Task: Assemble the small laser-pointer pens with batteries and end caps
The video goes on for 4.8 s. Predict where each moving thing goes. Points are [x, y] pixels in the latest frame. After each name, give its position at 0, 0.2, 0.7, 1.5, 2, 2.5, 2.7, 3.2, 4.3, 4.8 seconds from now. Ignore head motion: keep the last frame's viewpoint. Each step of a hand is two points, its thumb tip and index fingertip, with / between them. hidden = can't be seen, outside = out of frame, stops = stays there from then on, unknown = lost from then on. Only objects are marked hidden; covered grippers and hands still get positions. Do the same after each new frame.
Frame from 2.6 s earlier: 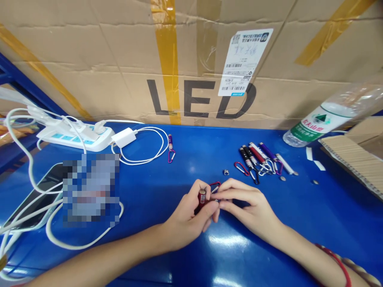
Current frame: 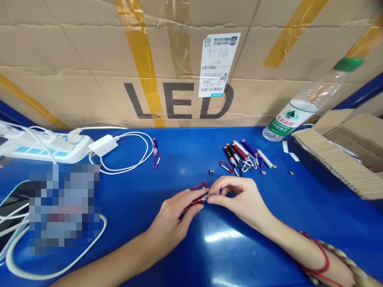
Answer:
red laser-pointer pen body: [197, 202] [196, 201] [195, 202] [196, 203] [200, 208] [201, 211] [201, 210] [198, 203] [183, 189] [180, 191]
small silver end cap: [205, 199] [204, 198] [202, 200] [200, 204] [204, 209] [206, 211] [205, 210] [203, 203] hidden hidden
red carabiner clip: [226, 167] [226, 167] [226, 167] [226, 167] [226, 167] [226, 167] [226, 167] [226, 167] [211, 174] [209, 180]
left hand: [199, 204]/[210, 192] [199, 204]/[208, 195] [201, 204]/[207, 197] [198, 205]/[205, 205] [199, 207]/[206, 216] [202, 211]/[207, 218] [201, 210]/[206, 214] [200, 203]/[207, 202] [183, 188]/[187, 197] [185, 190]/[187, 193]
right hand: [205, 199]/[208, 194] [204, 199]/[209, 199] [203, 202]/[205, 201] [206, 202]/[206, 215] [208, 205]/[210, 218] [206, 207]/[211, 220] [204, 207]/[209, 219] [201, 207]/[210, 210] [215, 178]/[213, 179] [213, 183]/[209, 182]

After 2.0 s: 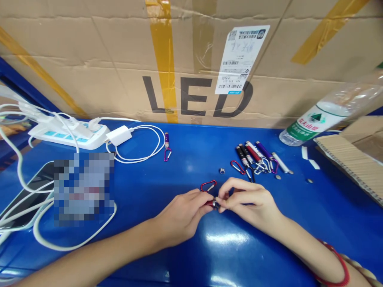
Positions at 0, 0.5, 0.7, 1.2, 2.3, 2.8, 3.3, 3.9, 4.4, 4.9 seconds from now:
red laser-pointer pen body: [210, 203] [211, 206] [211, 206] [209, 199] [194, 184] [191, 185] [198, 194] [201, 194] stops
small silver end cap: [216, 204] [217, 207] [217, 206] [215, 198] hidden hidden hidden hidden [236, 176] [236, 176]
red carabiner clip: [237, 167] [237, 167] [237, 167] [237, 167] [222, 172] [220, 178] stops
left hand: [210, 203]/[216, 212] [213, 207]/[216, 214] [212, 206]/[216, 210] [211, 198]/[218, 199] [194, 182]/[198, 191] [196, 185]/[198, 188] [203, 191]/[203, 197] [204, 194]/[205, 197] [205, 192]/[206, 194] [205, 194]/[207, 197]
right hand: [219, 201]/[221, 215] [217, 203]/[221, 216] [215, 203]/[220, 216] [212, 202]/[221, 207] [227, 176]/[224, 178] [224, 181]/[219, 180] [263, 143]/[257, 141] [253, 132]/[254, 129] [237, 145]/[235, 143] [242, 131]/[242, 126]

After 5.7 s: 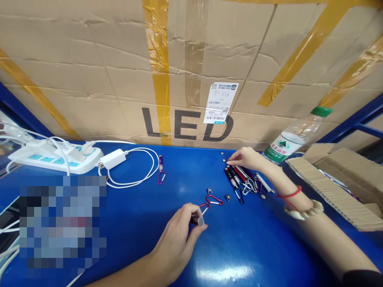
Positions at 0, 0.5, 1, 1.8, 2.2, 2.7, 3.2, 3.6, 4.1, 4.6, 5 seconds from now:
red laser-pointer pen body: [196, 220] [196, 219] [195, 214] [196, 218] [196, 213] stops
silver button battery: [227, 162] [223, 163] [190, 202] hidden hidden hidden hidden hidden hidden hidden hidden
silver button battery: [224, 160] [224, 160] [224, 160] [224, 160] [224, 160] [224, 162] [201, 203] [195, 206] [194, 212] hidden hidden
left hand: [200, 221]/[202, 223] [200, 220]/[201, 222] [197, 217]/[200, 224] [201, 219]/[205, 224] [199, 213]/[205, 215] [198, 212]/[205, 215] [199, 214]/[203, 219] [199, 213]/[203, 219] [199, 214]/[202, 221] [199, 214]/[203, 219] [200, 213]/[203, 217]
right hand: [227, 162]/[227, 163] [224, 162]/[227, 164] [200, 203]/[196, 203] [208, 223]/[204, 225] [224, 161]/[223, 161] [226, 160]/[225, 161] [201, 202]/[203, 201] [198, 203]/[198, 205] [198, 213]/[199, 216] [202, 200]/[200, 199] [232, 152]/[227, 151]

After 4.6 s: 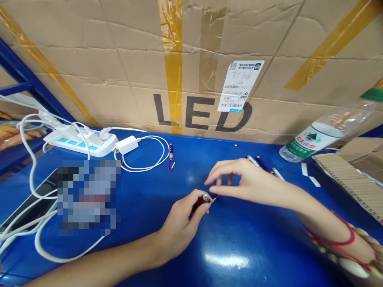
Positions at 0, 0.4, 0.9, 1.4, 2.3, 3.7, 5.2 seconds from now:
silver button battery: [236, 145] [236, 145] [236, 148] [236, 152] [208, 193] hidden hidden
right hand: [211, 189]/[209, 187] [247, 143]/[241, 143] [239, 150]/[236, 150] [237, 150]/[238, 152] [212, 197]/[207, 198] [224, 179]/[219, 172] [226, 177]/[223, 181]

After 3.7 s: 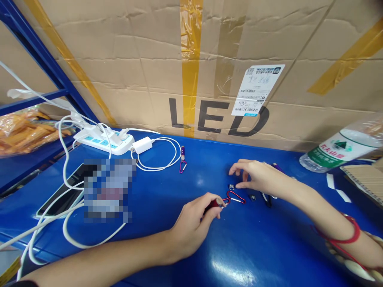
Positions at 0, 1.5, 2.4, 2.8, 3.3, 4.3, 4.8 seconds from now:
right hand: [237, 184]/[231, 177] [239, 183]/[235, 186] [232, 189]/[228, 188] [232, 187]/[228, 188] [239, 184]/[226, 185] [229, 187]/[224, 185] [230, 182]/[226, 183]

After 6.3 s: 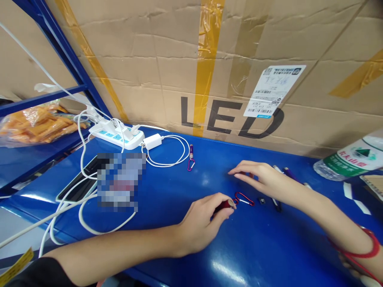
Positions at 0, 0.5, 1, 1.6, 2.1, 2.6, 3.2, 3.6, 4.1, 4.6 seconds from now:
red laser-pointer pen body: [225, 205] [222, 202] [221, 199] stops
small silver end cap: [236, 183] [233, 189] [228, 198] stops
left hand: [230, 207]/[236, 212] [228, 204]/[233, 207] [226, 202]/[230, 204] [224, 200]/[229, 208] [223, 200]/[229, 211] [223, 200]/[228, 212] [223, 200]/[227, 212] [224, 200]/[227, 214] [224, 201]/[232, 204] [223, 200]/[233, 202]
right hand: [235, 174]/[228, 176] [233, 178]/[232, 179] [229, 196]/[227, 198] [231, 199]/[230, 200] [230, 198]/[232, 201] [231, 199]/[232, 200] [230, 198]/[230, 199] [231, 199]/[231, 200] [229, 200]/[234, 204] [228, 197]/[234, 205]

